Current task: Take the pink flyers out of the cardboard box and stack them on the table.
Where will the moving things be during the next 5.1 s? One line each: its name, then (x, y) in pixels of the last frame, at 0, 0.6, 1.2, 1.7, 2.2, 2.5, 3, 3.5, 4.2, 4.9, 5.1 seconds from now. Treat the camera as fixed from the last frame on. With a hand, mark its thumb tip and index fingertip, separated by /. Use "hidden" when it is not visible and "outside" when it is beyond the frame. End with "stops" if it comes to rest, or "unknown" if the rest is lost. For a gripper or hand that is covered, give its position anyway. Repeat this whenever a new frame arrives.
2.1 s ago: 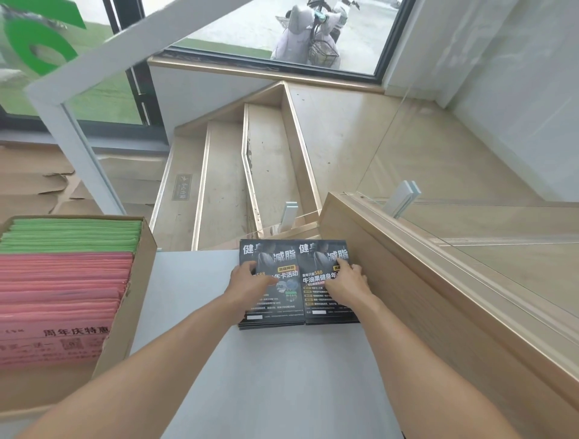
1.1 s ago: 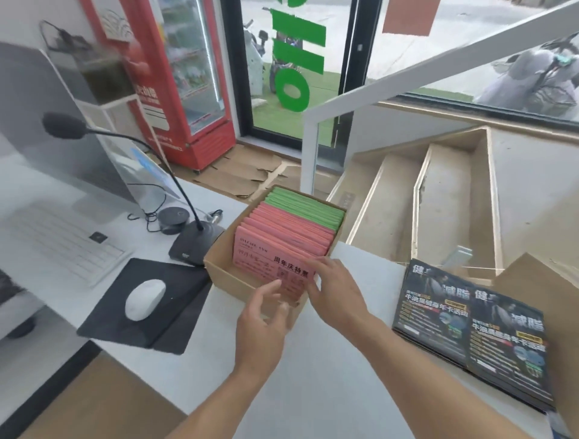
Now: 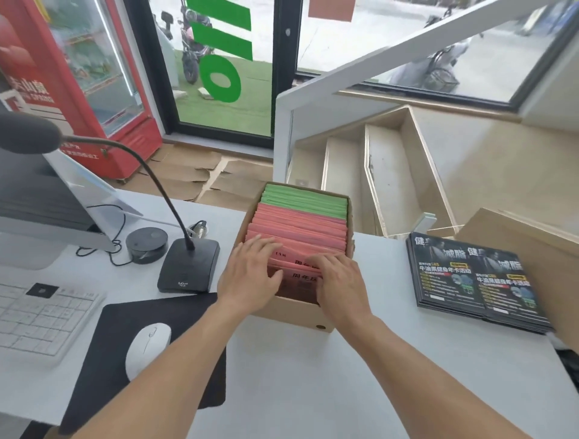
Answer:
pink anniversary flyer bundle: (291, 281) (291, 277) (291, 274) (289, 277) (290, 276) (296, 260) (453, 374) (477, 391) (483, 391) (488, 356) (491, 356)
left hand: (281, 267)/(281, 241) (272, 263)/(276, 254) (272, 258)/(270, 238) (270, 260)/(273, 253) (271, 260)/(272, 248) (275, 254)/(272, 233) (414, 367)/(429, 331) (447, 384)/(446, 347) (448, 374)/(438, 331) (469, 359)/(450, 296) (476, 376)/(458, 307)
right hand: (328, 283)/(308, 263) (322, 278)/(310, 262) (324, 281)/(308, 260) (328, 280)/(310, 264) (324, 278)/(307, 262) (347, 258)/(328, 240) (513, 387)/(488, 356) (537, 408)/(534, 383) (531, 403)/(551, 366) (532, 351)/(539, 322) (520, 366)/(522, 336)

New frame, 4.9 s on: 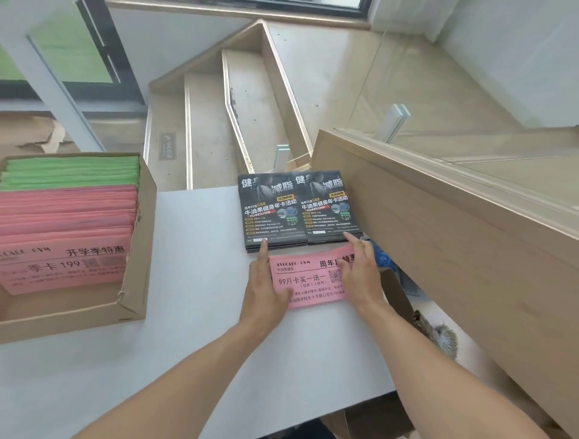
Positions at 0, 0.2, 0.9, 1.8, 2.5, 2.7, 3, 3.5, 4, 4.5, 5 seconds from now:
pink anniversary flyer bundle: (312, 277) (312, 278) (328, 266) stops
pink quarterly-pass flyer bundle: (60, 263) (60, 263) (60, 263) (60, 263) (49, 267) (50, 268) (52, 266) (47, 276) (32, 267) (267, 327) (277, 315)
left hand: (291, 288)/(263, 238) (296, 303)/(267, 247) (296, 294)/(282, 243) (73, 298)/(42, 271) (16, 268)/outside (19, 269)/outside (19, 271)/outside (6, 270)/outside outside (246, 329)/(245, 287) (243, 318)/(231, 275)
right hand: (343, 260)/(347, 234) (333, 278)/(333, 252) (346, 285)/(344, 265) (129, 271)/(110, 253) (91, 264)/(84, 234) (87, 263)/(80, 233) (99, 261)/(81, 247) (90, 261)/(68, 247) (92, 252)/(39, 213) (299, 316)/(283, 283) (318, 312)/(308, 283)

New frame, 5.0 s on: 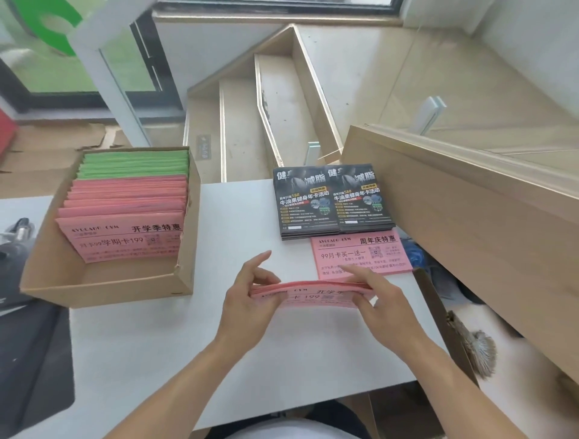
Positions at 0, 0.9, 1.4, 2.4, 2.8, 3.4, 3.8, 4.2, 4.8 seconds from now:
pink quarterly-pass flyer bundle: (312, 294) (358, 254) stops
left hand: (281, 295)/(271, 255) (323, 241)/(303, 211) (331, 286)/(318, 229) (323, 280)/(328, 238) (273, 271)/(275, 243) (96, 242)/(75, 204) (90, 241)/(80, 217) (71, 242)/(79, 234) (69, 239)/(62, 210)
right hand: (352, 295)/(342, 265) (395, 243)/(379, 214) (395, 284)/(382, 251) (398, 272)/(385, 242) (327, 255)/(318, 228) (151, 229)/(139, 196) (157, 235)/(142, 222) (167, 237)/(145, 226) (147, 233)/(118, 225)

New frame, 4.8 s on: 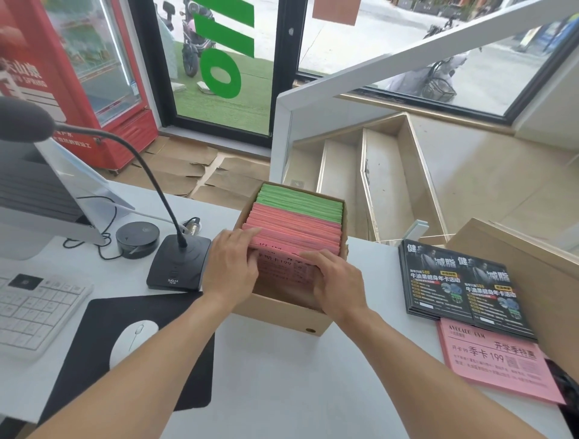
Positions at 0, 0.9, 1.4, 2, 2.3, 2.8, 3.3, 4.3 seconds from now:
pink semester-pass flyer bundle: (285, 262) (458, 397) (473, 398) (504, 363) (492, 362) (497, 359) (494, 360) (509, 362)
left hand: (254, 251)/(259, 227) (422, 383)/(433, 357) (438, 378)/(447, 375) (464, 340)/(454, 302) (468, 365)/(436, 309) (460, 367)/(466, 311) (462, 374)/(463, 313) (481, 375)/(458, 314)
right hand: (317, 268)/(299, 254) (506, 421)/(506, 391) (515, 418)/(515, 390) (551, 361)/(571, 326) (530, 366)/(552, 330) (534, 391)/(515, 347) (545, 394)/(514, 359) (515, 390)/(490, 354)

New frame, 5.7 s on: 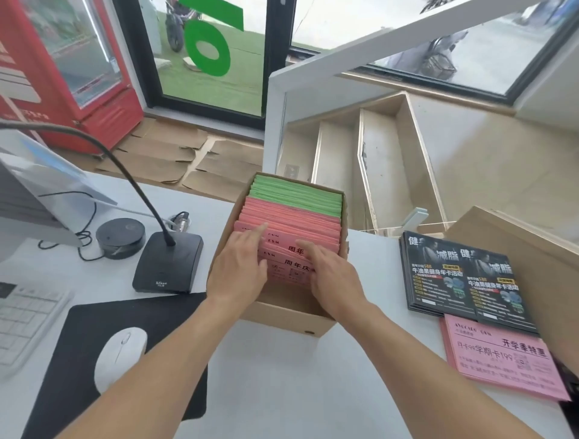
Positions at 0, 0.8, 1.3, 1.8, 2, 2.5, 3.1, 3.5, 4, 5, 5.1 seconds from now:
pink anniversary flyer bundle: (284, 268) (390, 297) (493, 406) (487, 406) (492, 407) (531, 372) (517, 379) (470, 369) (464, 366) (506, 357) (500, 356)
left hand: (264, 259)/(262, 219) (354, 285)/(352, 222) (457, 402)/(472, 350) (450, 400)/(453, 360) (453, 394)/(450, 350) (495, 348)/(467, 293) (533, 370)/(509, 288) (494, 371)/(467, 324) (482, 370)/(470, 343) (473, 349)/(440, 302) (468, 349)/(436, 303)
right hand: (319, 269)/(297, 238) (438, 302)/(437, 257) (539, 424)/(532, 379) (535, 425)/(537, 394) (538, 428)/(544, 390) outside (511, 373)/(539, 331) (482, 369)/(492, 322) (471, 370)/(476, 332) (554, 354)/(550, 315) (550, 353)/(539, 315)

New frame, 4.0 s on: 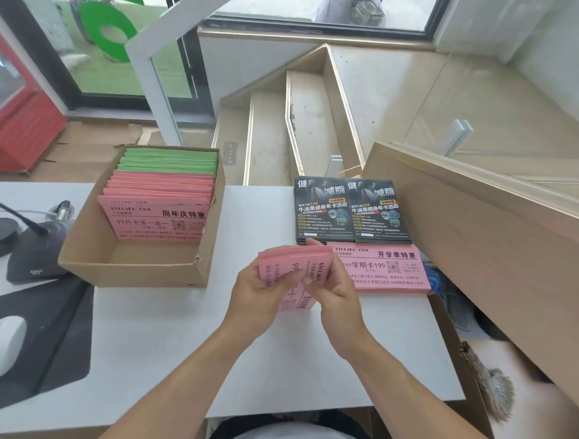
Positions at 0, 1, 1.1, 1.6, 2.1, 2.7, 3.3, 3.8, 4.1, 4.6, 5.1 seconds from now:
pink anniversary flyer bundle: (294, 274) (374, 266) (372, 266) (373, 266) (372, 262) (373, 263) (372, 261) (378, 261) stops
left hand: (302, 272)/(298, 253) (344, 265)/(319, 231) (342, 266)/(317, 233) (354, 287)/(331, 227) (347, 276)/(328, 227) (341, 282)/(324, 229) (356, 295)/(324, 244) (352, 283)/(331, 228) (345, 273)/(333, 227) (338, 277)/(329, 230) (338, 277)/(326, 230)
right hand: (300, 276)/(305, 244) (412, 253)/(408, 220) (411, 253)/(402, 223) (405, 294)/(396, 241) (407, 285)/(396, 237) (399, 290)/(396, 235) (373, 272)/(390, 238) (399, 292)/(397, 264) (399, 292)/(397, 269) (410, 278)/(401, 265) (427, 278)/(404, 267)

